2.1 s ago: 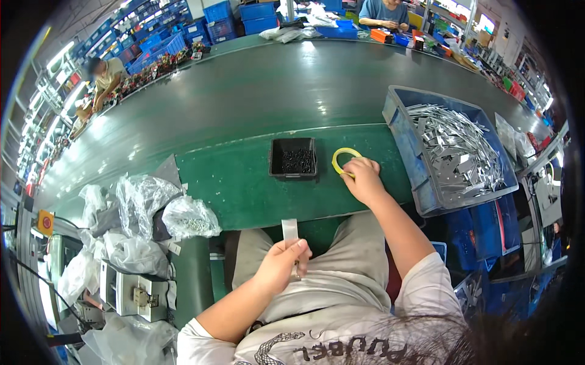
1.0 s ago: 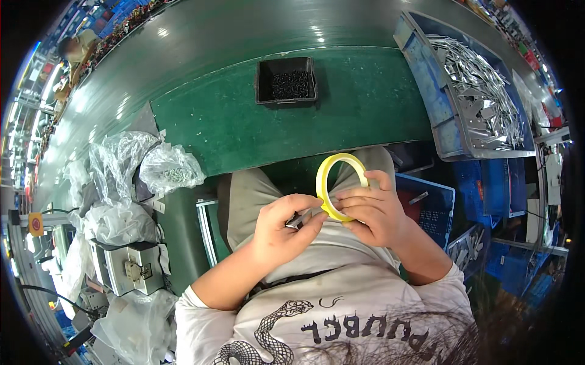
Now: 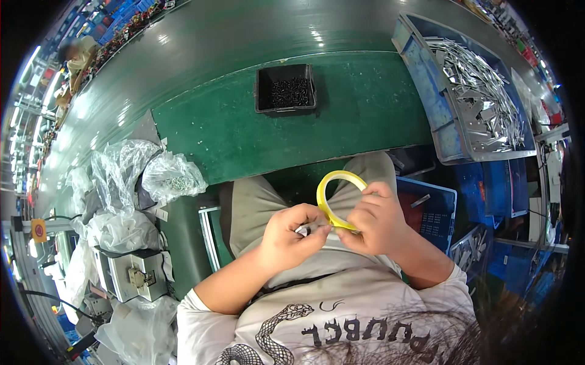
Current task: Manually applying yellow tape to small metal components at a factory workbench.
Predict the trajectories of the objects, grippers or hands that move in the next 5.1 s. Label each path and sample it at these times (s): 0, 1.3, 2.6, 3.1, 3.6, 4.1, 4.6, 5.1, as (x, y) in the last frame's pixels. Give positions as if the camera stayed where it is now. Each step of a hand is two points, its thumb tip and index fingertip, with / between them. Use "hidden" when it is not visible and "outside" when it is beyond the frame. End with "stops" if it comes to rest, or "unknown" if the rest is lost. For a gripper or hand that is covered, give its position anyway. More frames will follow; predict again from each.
yellow tape roll: (343, 201) (362, 203) (356, 214) (349, 212) (345, 208) (346, 200) (344, 199) (350, 199)
flat metal strip: (305, 228) (320, 213) (317, 223) (311, 227) (309, 228) (306, 211) stops
left hand: (325, 229)/(322, 225) (325, 214)/(332, 215) (328, 215)/(329, 223) (318, 206)/(322, 222) (326, 225)/(320, 215) (320, 209)/(311, 198) (320, 211)/(320, 208) (315, 211)/(316, 207)
right hand: (341, 229)/(356, 226) (350, 203)/(352, 198) (345, 218)/(346, 211) (340, 223)/(338, 206) (340, 225)/(330, 213) (345, 217)/(331, 203) (346, 216)/(331, 201) (350, 216)/(332, 201)

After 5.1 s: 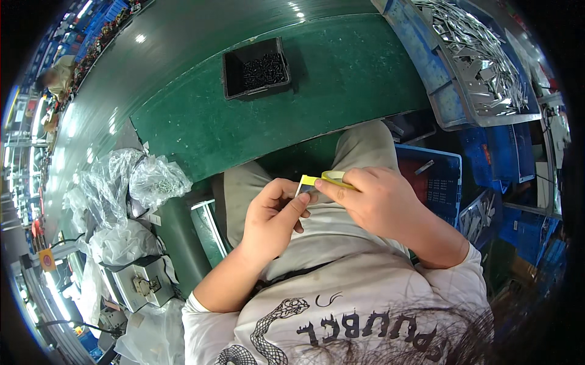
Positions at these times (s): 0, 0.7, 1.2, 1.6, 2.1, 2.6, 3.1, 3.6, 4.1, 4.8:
yellow tape roll: (341, 181) (342, 180) (342, 180) (345, 179) (344, 179) (346, 179) (346, 176) (349, 176) (350, 175) (317, 99)
flat metal strip: (297, 201) (292, 212) (293, 215) (293, 214) (294, 212) (305, 197) (305, 208) (304, 205) (303, 204) (282, 143)
left hand: (304, 197)/(305, 193) (296, 196)/(300, 191) (296, 197)/(299, 192) (297, 195)/(303, 188) (295, 187)/(305, 185) (312, 200)/(319, 191) (300, 188)/(315, 192) (297, 187)/(313, 193) (295, 189)/(309, 193) (281, 95)/(288, 116)
right hand: (343, 199)/(320, 185) (345, 201)/(319, 184) (343, 200)/(318, 183) (344, 200)/(320, 184) (343, 199)/(318, 184) (339, 205)/(316, 190) (342, 203)/(319, 185) (345, 203)/(322, 185) (345, 200)/(321, 183) (321, 117)/(300, 102)

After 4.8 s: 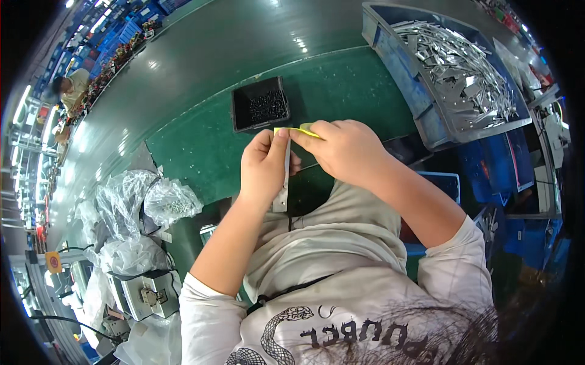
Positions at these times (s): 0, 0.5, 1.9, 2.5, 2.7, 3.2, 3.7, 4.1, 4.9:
yellow tape roll: (312, 131) (306, 102) (329, 89) stops
flat metal strip: (283, 170) (277, 141) (270, 124) (283, 174) (279, 183) (313, 215) hidden hidden hidden
left hand: (282, 128)/(288, 146) (282, 99)/(284, 118) (267, 88)/(271, 106) (291, 179)/(287, 184) (294, 193)/(292, 194) (296, 199)/(316, 190) (293, 204)/(290, 183) (290, 200)/(293, 202) (308, 211)/(308, 178)
right hand: (316, 147)/(298, 135) (313, 114)/(295, 107) (325, 110)/(316, 101) (337, 181)/(332, 156) (328, 199)/(325, 171) (323, 239)/(324, 233) (438, 196)/(444, 193) (459, 110)/(465, 107) (434, 125)/(436, 125)

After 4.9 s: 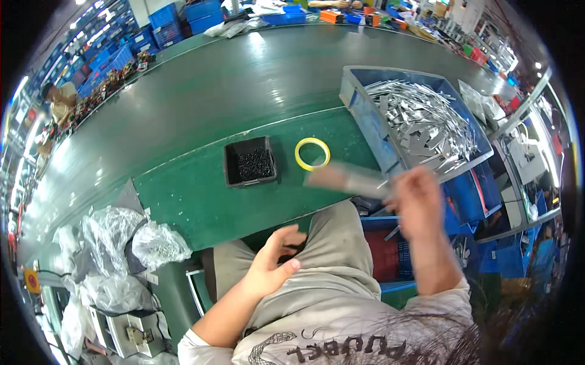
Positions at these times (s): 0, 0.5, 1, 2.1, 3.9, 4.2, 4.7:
yellow tape roll: (313, 154) (313, 154) (310, 215) (304, 247) (295, 255) (293, 252) (302, 256)
flat metal strip: (355, 181) (235, 257) (229, 265) (267, 259) (268, 254) (266, 252) (284, 265)
left hand: (295, 258)/(293, 231) (244, 249)/(254, 260) (243, 255)/(258, 265) (291, 261)/(297, 254) (283, 255)/(294, 260) (277, 253)/(298, 252) (300, 276)/(307, 266)
right hand: (399, 180)/(401, 181) (305, 188)/(307, 173) (327, 237)/(323, 228) (318, 267)/(313, 259) (303, 282)/(288, 255) (306, 278)/(294, 261) (317, 246)/(304, 246)

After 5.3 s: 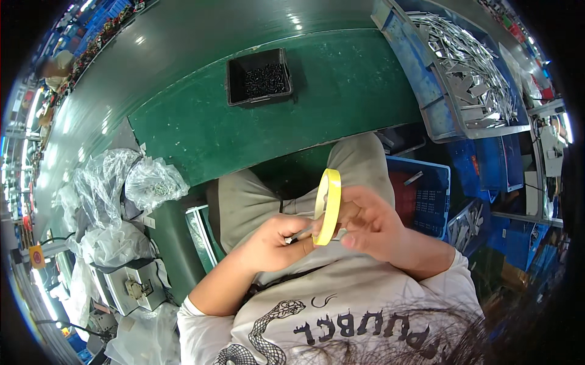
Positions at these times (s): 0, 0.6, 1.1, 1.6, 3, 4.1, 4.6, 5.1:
yellow tape roll: (327, 207) (312, 217) (310, 216) (311, 215) (310, 209) (324, 202) (322, 201) (315, 198)
flat metal strip: (298, 235) (283, 222) (288, 225) (290, 229) (287, 200) (299, 236) (302, 237) (300, 226)
left hand: (317, 240)/(316, 241) (313, 255)/(330, 227) (311, 254)/(324, 230) (312, 255)/(325, 231) (304, 210)/(313, 210) (310, 240)/(319, 225) (320, 240)/(318, 235) (320, 230)/(315, 233)
right hand: (346, 241)/(327, 194) (344, 216)/(310, 193) (326, 267)/(301, 221) (323, 262)/(302, 222) (323, 223)/(311, 216) (342, 191)/(325, 186) (339, 196)/(319, 190) (324, 214)/(306, 207)

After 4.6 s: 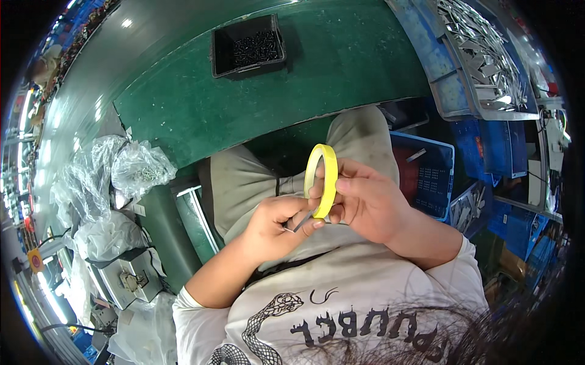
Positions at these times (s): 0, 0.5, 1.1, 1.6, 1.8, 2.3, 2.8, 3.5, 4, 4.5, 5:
yellow tape roll: (321, 182) (313, 178) (317, 169) (317, 173) (319, 164) (318, 170) (319, 165) (313, 168) (323, 169) (311, 161) (324, 161)
flat metal strip: (299, 222) (297, 209) (301, 219) (309, 198) (307, 198) (299, 212) (296, 194) (290, 196) (285, 199) (284, 187) (281, 192)
left hand: (319, 224)/(317, 219) (319, 214)/(314, 217) (298, 209)/(310, 192) (325, 209)/(323, 195) (316, 206)/(312, 186) (320, 211)/(310, 206) (301, 209)/(302, 187) (313, 209)/(291, 210) (305, 205)/(297, 196) (307, 199)/(302, 191) (298, 200)/(298, 184)
right hand: (341, 176)/(318, 169) (324, 196)/(303, 188) (346, 172)/(321, 169) (338, 178)/(315, 171) (344, 173)/(316, 157) (345, 171)/(311, 155) (347, 172)/(314, 146) (324, 197)/(299, 162) (351, 186)/(316, 147) (325, 195)/(309, 162) (348, 176)/(328, 156)

